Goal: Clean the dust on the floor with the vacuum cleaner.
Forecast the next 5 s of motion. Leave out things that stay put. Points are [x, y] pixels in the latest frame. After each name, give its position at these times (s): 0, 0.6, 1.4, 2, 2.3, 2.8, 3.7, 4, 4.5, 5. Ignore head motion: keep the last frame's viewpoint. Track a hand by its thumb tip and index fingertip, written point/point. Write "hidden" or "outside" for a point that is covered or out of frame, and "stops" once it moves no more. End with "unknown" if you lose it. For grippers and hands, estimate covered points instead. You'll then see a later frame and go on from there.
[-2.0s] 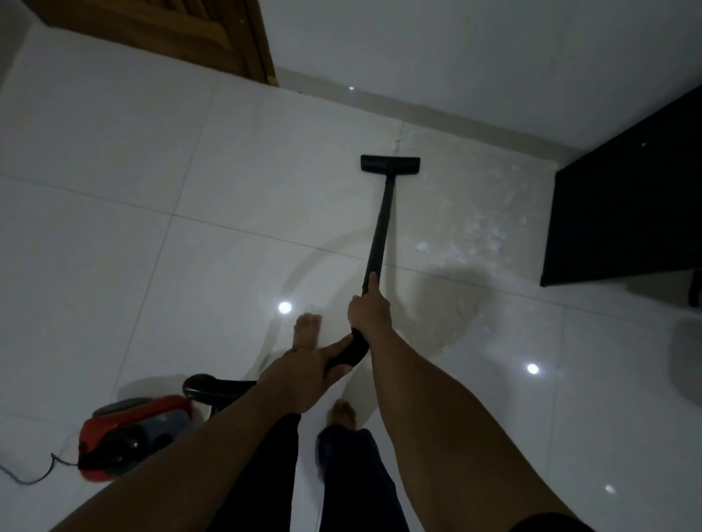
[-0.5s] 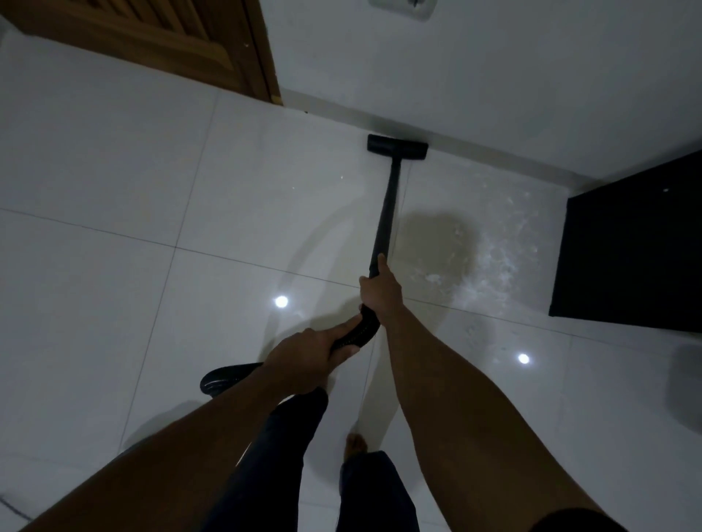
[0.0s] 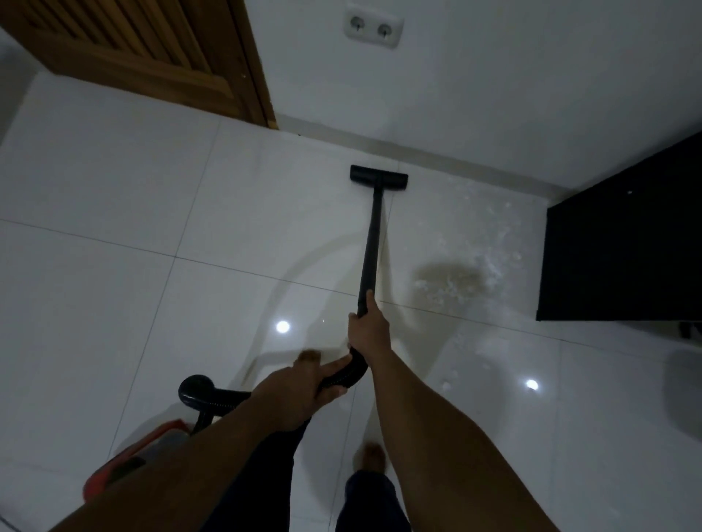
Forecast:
black vacuum wand with hose and floor nozzle: [370, 267] [431, 441] outside outside outside outside outside outside outside [469, 517]
red and black vacuum canister: [137, 461] [149, 526] outside outside outside outside outside outside outside outside
left hand: [345, 384]/[351, 348] outside outside outside outside outside outside outside outside outside
right hand: [354, 313]/[372, 289] [407, 477]/[424, 438] outside outside outside outside outside outside outside outside/[452, 504]

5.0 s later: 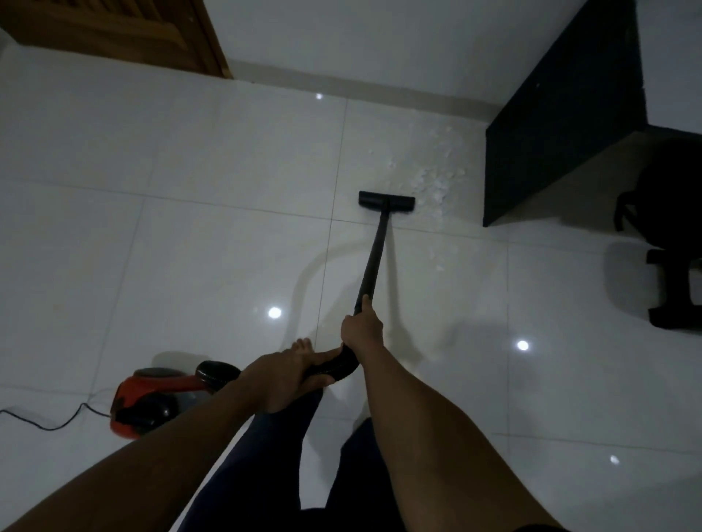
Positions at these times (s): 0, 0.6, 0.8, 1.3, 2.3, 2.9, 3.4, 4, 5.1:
black vacuum wand with hose and floor nozzle: [371, 274] [358, 236] [360, 217] [378, 132] [391, 93] [361, 197] [394, 297] [503, 490] outside
red and black vacuum canister: [160, 401] [155, 378] [157, 369] [177, 319] [210, 277] [170, 357] [178, 391] [220, 447] [248, 477]
left hand: [332, 373]/[343, 343] [319, 317]/[329, 294] [325, 292]/[332, 272] [351, 193]/[354, 176] [365, 151]/[364, 139] [332, 294]/[338, 266] [377, 436]/[383, 390] outside outside
right hand: [353, 318]/[370, 293] [340, 282]/[357, 262] [338, 258]/[356, 242] [363, 177]/[377, 165] [376, 134]/[390, 122] [344, 243]/[362, 221] [375, 343]/[392, 317] [476, 527]/[485, 482] outside

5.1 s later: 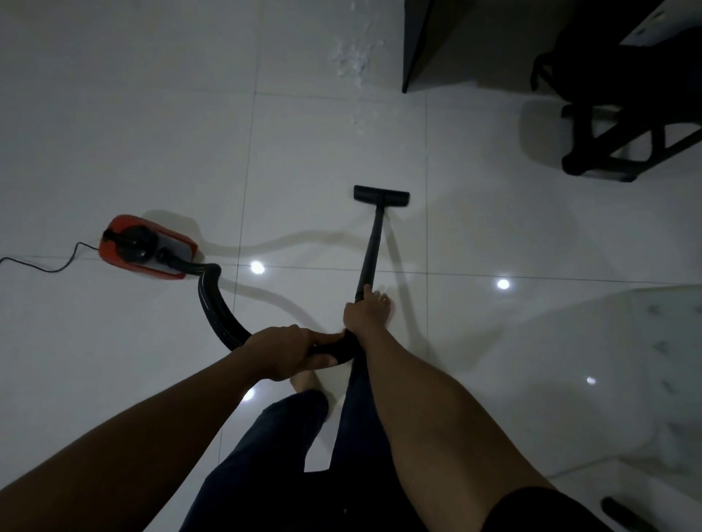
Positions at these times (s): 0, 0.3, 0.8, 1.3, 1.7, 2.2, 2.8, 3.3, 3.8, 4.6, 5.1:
black vacuum wand with hose and floor nozzle: [370, 267] [413, 214] [434, 139] [433, 110] [424, 168] [364, 217] [351, 154] [345, 60] [324, 9] outside outside
red and black vacuum canister: [147, 247] [185, 204] [230, 152] [169, 243] [169, 243] [169, 243] [169, 243] [169, 243] [176, 71] [105, 4] hidden
left hand: [336, 354]/[344, 327] [389, 287]/[391, 268] [425, 203]/[421, 191] [427, 166]/[419, 158] [415, 237]/[414, 224] [347, 298]/[351, 276] [340, 217]/[343, 203] [349, 112]/[346, 107] [317, 53]/[315, 55] outside outside
right hand: [350, 309]/[373, 293] [393, 256]/[408, 239] [419, 187]/[426, 169] [419, 156]/[426, 139] [411, 216]/[418, 198] [353, 264]/[365, 241] [340, 202]/[351, 184] [346, 109]/[350, 95] [323, 56]/[331, 45] outside outside

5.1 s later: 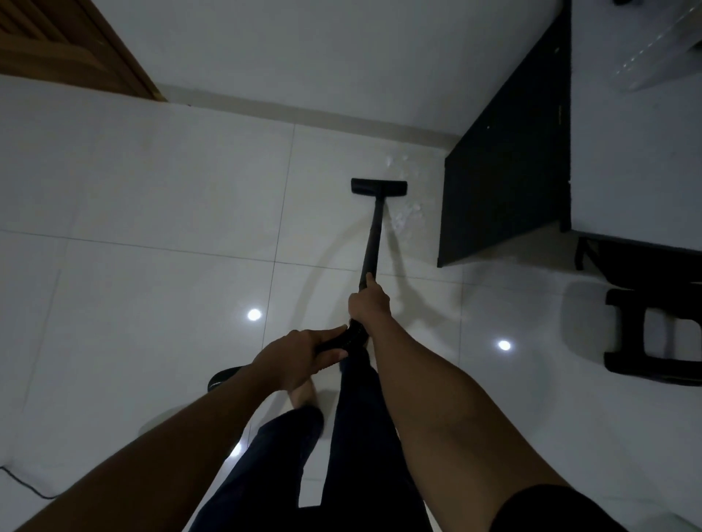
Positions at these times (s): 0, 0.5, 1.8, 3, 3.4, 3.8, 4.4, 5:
black vacuum wand with hose and floor nozzle: [372, 256] [401, 184] [402, 234] [425, 502] [441, 520] [432, 450] [400, 341] [430, 272]
red and black vacuum canister: hidden hidden [221, 386] outside outside outside outside hidden
left hand: [344, 346]/[345, 319] [387, 266]/[381, 248] [387, 322]/[385, 295] outside outside outside/[422, 528] [361, 429]/[366, 380] [403, 353]/[402, 322]
right hand: [359, 297]/[372, 271] [387, 234]/[396, 211] [391, 276]/[398, 250] [412, 526]/[420, 477] outside/[429, 491] [404, 459]/[418, 429] [374, 348]/[384, 332] [406, 301]/[422, 282]

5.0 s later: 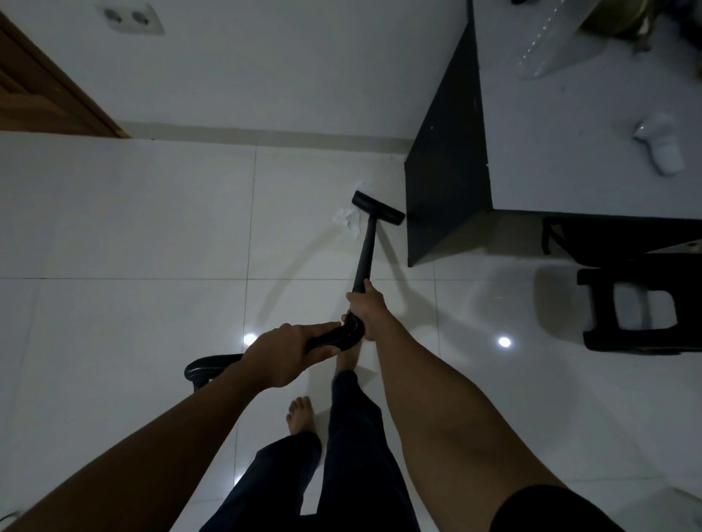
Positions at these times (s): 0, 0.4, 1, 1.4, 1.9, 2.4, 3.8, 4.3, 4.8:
black vacuum wand with hose and floor nozzle: [364, 265] [379, 216] [391, 179] [386, 182] [373, 220] [366, 325] [372, 214] [389, 184] [374, 207]
red and black vacuum canister: hidden hidden [214, 323] hidden hidden hidden [175, 375] [211, 335] [186, 373]
left hand: [335, 344]/[338, 316] [357, 293]/[357, 273] [382, 251]/[379, 238] [369, 259]/[368, 242] [355, 298]/[355, 277] [341, 426]/[352, 387] [356, 283]/[352, 264] [394, 253]/[385, 238] [366, 289]/[360, 266]
right hand: [348, 297]/[366, 278] [365, 256]/[379, 238] [385, 226]/[391, 205] [378, 225]/[387, 206] [365, 259]/[377, 240] [356, 353]/[374, 331] [363, 253]/[377, 235] [386, 227]/[394, 208] [368, 250]/[377, 227]

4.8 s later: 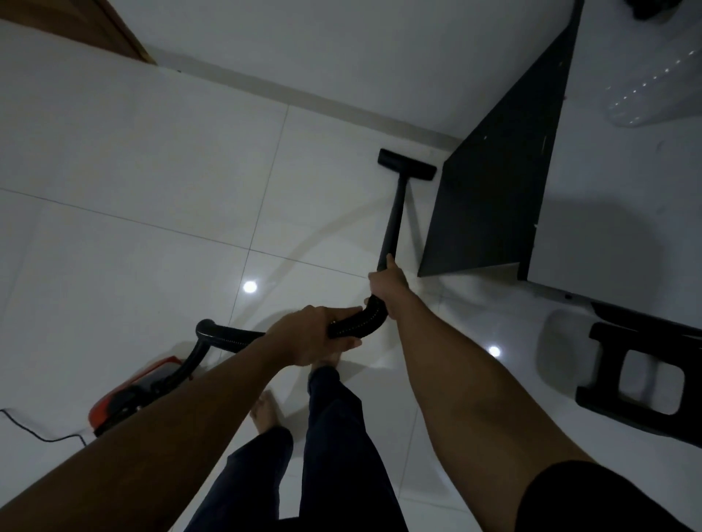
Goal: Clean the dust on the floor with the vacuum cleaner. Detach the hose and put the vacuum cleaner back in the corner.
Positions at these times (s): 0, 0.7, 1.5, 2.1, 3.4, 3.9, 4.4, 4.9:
black vacuum wand with hose and floor nozzle: [392, 237] [237, 392] outside outside outside outside [2, 429] [3, 425]
red and black vacuum canister: [134, 399] outside outside [132, 413] stops
left hand: [357, 338]/[358, 303] [163, 501]/[171, 437] outside outside outside [77, 424]/[76, 433] [81, 418]/[101, 411] [79, 420]/[99, 412]
right hand: [374, 280]/[391, 252] [228, 388]/[237, 382] outside outside [33, 446]/[26, 416] [29, 451]/[28, 426] [22, 450]/[23, 426] [19, 444]/[24, 423]

